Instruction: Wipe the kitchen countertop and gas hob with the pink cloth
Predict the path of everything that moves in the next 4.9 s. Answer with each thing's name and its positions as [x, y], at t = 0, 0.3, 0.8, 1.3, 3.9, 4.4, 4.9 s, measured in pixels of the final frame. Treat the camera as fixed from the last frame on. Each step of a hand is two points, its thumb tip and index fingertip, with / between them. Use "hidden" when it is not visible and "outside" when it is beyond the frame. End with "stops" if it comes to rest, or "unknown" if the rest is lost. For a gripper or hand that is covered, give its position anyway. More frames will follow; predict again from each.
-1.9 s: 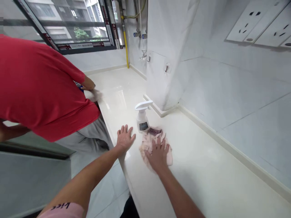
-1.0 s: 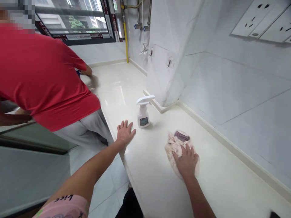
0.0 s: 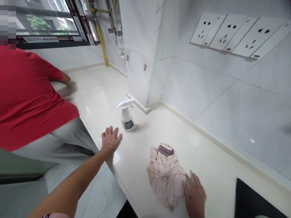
pink cloth: [166, 176] [166, 176] [166, 176] [169, 170] [136, 152] [156, 130] [185, 174]
left hand: [120, 135]/[117, 129] [120, 134]/[117, 129] [139, 150]/[141, 143] [169, 186]/[174, 168] [135, 154]/[138, 146] [160, 132]/[157, 126] [186, 188]/[189, 174]
right hand: [186, 187]/[187, 178] [211, 204]/[214, 189] [215, 210]/[215, 194] [215, 208]/[214, 194] unknown

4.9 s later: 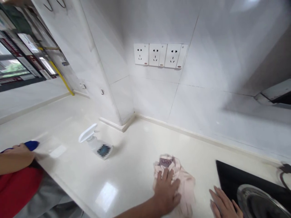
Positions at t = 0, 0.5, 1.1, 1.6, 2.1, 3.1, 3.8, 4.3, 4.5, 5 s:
pink cloth: [175, 182] [183, 191] [195, 187] [196, 187] [193, 188] [225, 195] [220, 163] [223, 217] [222, 208] [221, 187]
left hand: [179, 197]/[179, 180] [190, 211]/[189, 191] [208, 206]/[206, 187] [196, 195]/[199, 182] [154, 161]/[152, 154] unknown

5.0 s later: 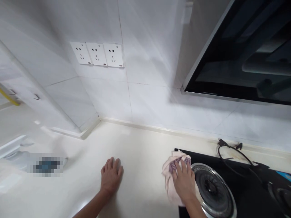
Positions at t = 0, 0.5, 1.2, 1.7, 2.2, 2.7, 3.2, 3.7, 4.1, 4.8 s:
pink cloth: [177, 174] [202, 154] [175, 173] [201, 187] [233, 205] [233, 187] [208, 193] [183, 199] [176, 166] [174, 155]
right hand: [175, 171]/[176, 163] [199, 146]/[204, 148] [171, 172]/[173, 162] unknown

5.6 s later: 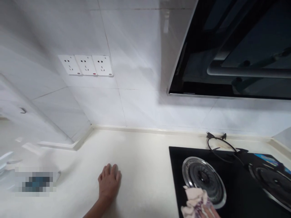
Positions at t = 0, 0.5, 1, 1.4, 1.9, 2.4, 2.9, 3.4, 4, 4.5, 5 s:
pink cloth: hidden hidden hidden [165, 162] [154, 146] [132, 175] [162, 146] [180, 147] [148, 157] [148, 186] hidden

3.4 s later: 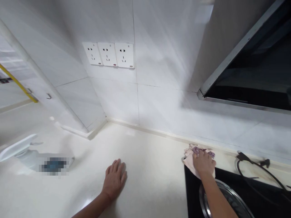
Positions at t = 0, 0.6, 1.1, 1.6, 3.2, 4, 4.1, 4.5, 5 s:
pink cloth: [198, 160] [159, 162] [155, 196] hidden [169, 192] [139, 157] [143, 156] [167, 157] [159, 188]
right hand: [196, 154]/[199, 152] [155, 160]/[157, 152] [148, 211]/[147, 196] unknown

